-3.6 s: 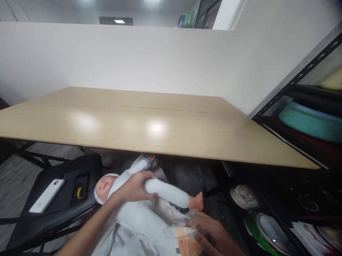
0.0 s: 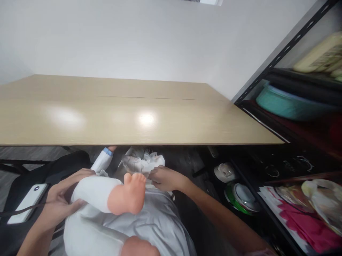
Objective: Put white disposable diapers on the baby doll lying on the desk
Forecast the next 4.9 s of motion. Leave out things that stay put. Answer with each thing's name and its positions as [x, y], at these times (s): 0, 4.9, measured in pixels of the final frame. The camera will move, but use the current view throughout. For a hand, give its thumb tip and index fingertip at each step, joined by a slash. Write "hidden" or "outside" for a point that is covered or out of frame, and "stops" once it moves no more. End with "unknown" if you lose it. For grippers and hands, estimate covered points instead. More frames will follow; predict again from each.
baby doll in white outfit: [85, 215] [139, 95]
left hand: [87, 200]/[90, 179] [133, 83]/[142, 90]
right hand: [153, 184]/[148, 184] [146, 86]/[144, 89]

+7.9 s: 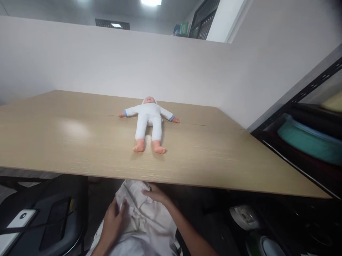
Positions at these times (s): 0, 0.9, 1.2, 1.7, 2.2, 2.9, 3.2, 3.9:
white disposable diaper: [140, 212] [137, 213] [140, 156] [149, 148] [150, 148] [148, 151] [148, 154] [145, 150]
left hand: [127, 200]/[126, 197] [108, 170]/[110, 171] [125, 124]/[121, 121] [135, 124]/[139, 128] [135, 134]/[129, 132] [128, 122]/[125, 122] [126, 124]/[124, 125] [129, 119]/[130, 119]

